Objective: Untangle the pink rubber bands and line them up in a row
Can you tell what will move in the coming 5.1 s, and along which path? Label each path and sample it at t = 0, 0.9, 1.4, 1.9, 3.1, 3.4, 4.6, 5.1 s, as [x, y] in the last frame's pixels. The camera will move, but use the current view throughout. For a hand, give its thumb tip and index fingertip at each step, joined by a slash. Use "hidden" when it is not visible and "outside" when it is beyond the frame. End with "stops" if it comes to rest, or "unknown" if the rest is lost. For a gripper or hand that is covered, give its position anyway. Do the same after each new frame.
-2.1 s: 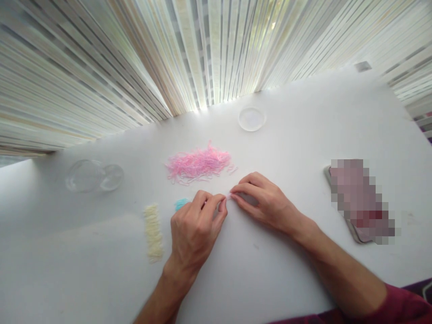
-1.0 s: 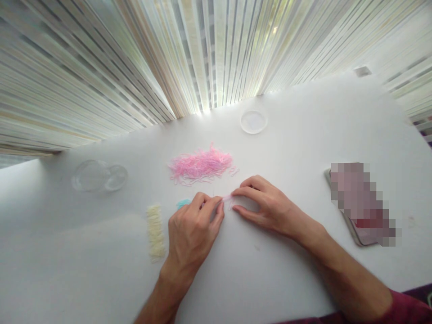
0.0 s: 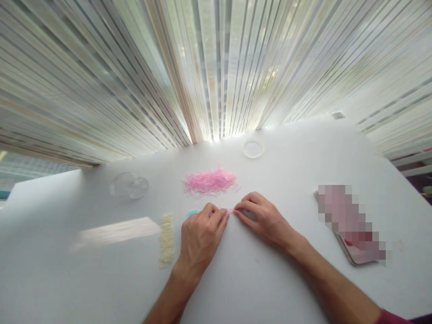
purplish pink rubber band: hidden hidden hidden hidden [230, 218] [229, 219] [212, 220] [214, 219]
left hand: [224, 214]/[225, 212] [204, 208]/[206, 207] [181, 189]/[183, 190] [183, 191]/[185, 189] [223, 219]/[228, 217] [223, 219]/[227, 217] [204, 221]/[207, 220] [208, 218]/[209, 215]
right hand: [237, 211]/[234, 211] [233, 213]/[229, 213] [236, 209]/[232, 212] [236, 208]/[232, 211] [239, 222]/[234, 218] [239, 220]/[235, 220] [238, 219]/[232, 217] [239, 217]/[233, 215]

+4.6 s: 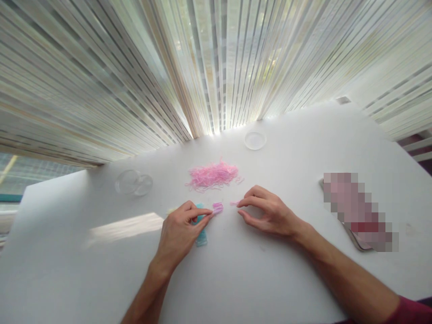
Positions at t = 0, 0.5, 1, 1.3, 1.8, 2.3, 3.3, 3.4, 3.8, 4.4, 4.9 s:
left hand: [210, 214]/[212, 213] [213, 211]/[214, 208] [214, 213]/[213, 209] [189, 190]/[189, 188] [187, 193]/[186, 192] [184, 189]/[185, 191] [185, 192]/[182, 190] [187, 192]/[184, 191] [213, 211]/[211, 211] [213, 210]/[212, 210] [202, 200]/[201, 199]
right hand: [243, 211]/[237, 208] [244, 208]/[238, 207] [245, 207]/[237, 207] [246, 200]/[241, 202] [246, 197]/[242, 199] [247, 196]/[243, 199] [238, 203]/[235, 205] stops

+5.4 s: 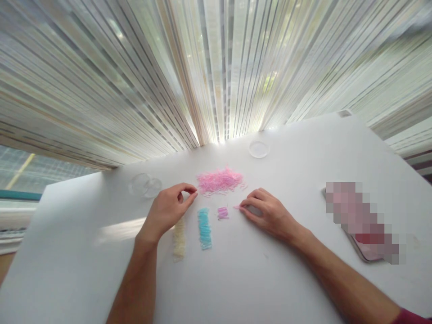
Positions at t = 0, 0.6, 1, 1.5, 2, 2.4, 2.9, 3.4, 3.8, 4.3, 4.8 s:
left hand: [196, 195]/[195, 194] [187, 196]/[190, 195] [199, 197]/[200, 197] [233, 210]/[235, 209] [226, 209]/[227, 203] [210, 198]/[208, 196] [196, 192]/[193, 191] [193, 192]/[192, 191] [189, 191]/[188, 191] [195, 194]/[196, 192] [196, 189]/[198, 185]
right hand: [242, 208]/[241, 209] [243, 209]/[241, 209] [243, 208]/[240, 209] [245, 214]/[241, 207] [246, 209]/[242, 209] [247, 209]/[241, 208] [246, 208]/[241, 209] [246, 210]/[241, 211] [250, 213]/[244, 213] [248, 208]/[242, 208] [248, 206]/[242, 208]

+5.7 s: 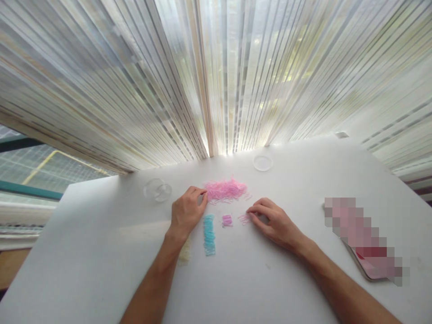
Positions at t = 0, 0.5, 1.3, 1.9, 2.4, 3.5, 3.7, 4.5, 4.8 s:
purplish pink rubber band: hidden hidden hidden hidden [205, 193] [234, 212] [241, 216] [229, 225] [229, 226]
left hand: [206, 195]/[206, 193] [205, 195]/[206, 194] [203, 196]/[207, 193] [204, 196]/[207, 196] [200, 194]/[202, 195] [229, 209]/[226, 212] [236, 212]/[233, 216] [227, 223]/[227, 224] [226, 226]/[227, 227]
right hand: [252, 214]/[247, 215] [252, 214]/[247, 215] [252, 215]/[247, 216] [250, 216]/[247, 219] [250, 215]/[247, 219] [255, 212]/[249, 209] [249, 219]/[247, 215] [246, 226]/[242, 217] [247, 224]/[243, 221]

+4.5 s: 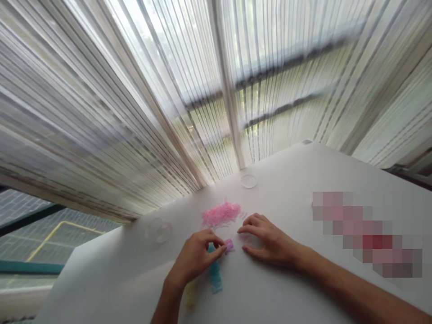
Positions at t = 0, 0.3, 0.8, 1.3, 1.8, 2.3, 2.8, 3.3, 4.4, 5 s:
tangled clump of pink rubber bands: hidden hidden hidden hidden hidden [227, 209] [227, 202] [227, 197] [245, 289] [244, 288]
left hand: [225, 247]/[227, 249] [225, 251]/[227, 252] [223, 249]/[223, 246] [229, 252]/[231, 246] [220, 239]/[222, 240] [218, 242]/[219, 242] [212, 244]/[213, 241] [210, 246]/[212, 242] [238, 309]/[237, 279] [188, 284]/[192, 269]
right hand: [245, 246]/[238, 236] [245, 243]/[241, 241] [245, 238]/[241, 240] [245, 235]/[241, 238] [244, 223]/[240, 222] [226, 218]/[221, 206] [227, 203]/[223, 202] [227, 199]/[226, 199] [254, 272]/[246, 269] [252, 291]/[240, 272]

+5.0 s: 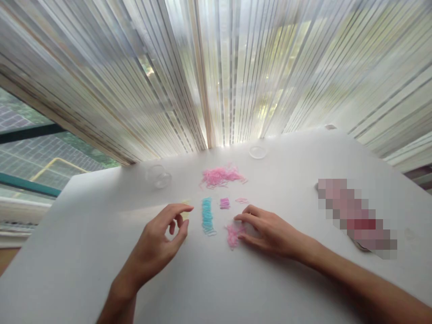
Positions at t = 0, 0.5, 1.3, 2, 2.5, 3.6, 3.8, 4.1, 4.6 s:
tangled clump of pink rubber bands: [234, 235] [233, 242] [237, 242] [237, 246] stops
purplish pink rubber band: hidden hidden hidden hidden [242, 236] [226, 212] stops
left hand: [187, 222]/[192, 211] [211, 237]/[216, 231] [233, 253]/[233, 229] [233, 249]/[236, 246] [235, 254]/[238, 245] [234, 253]/[236, 247] [233, 253]/[236, 247] [234, 253]/[235, 247] [233, 257]/[235, 242]
right hand: [241, 238]/[233, 223] [232, 255]/[223, 238] [247, 248]/[244, 236] [247, 239]/[243, 241] [256, 241]/[253, 244] [233, 212]/[232, 215] [232, 210]/[231, 213] [233, 219]/[231, 220] [240, 213]/[235, 216]

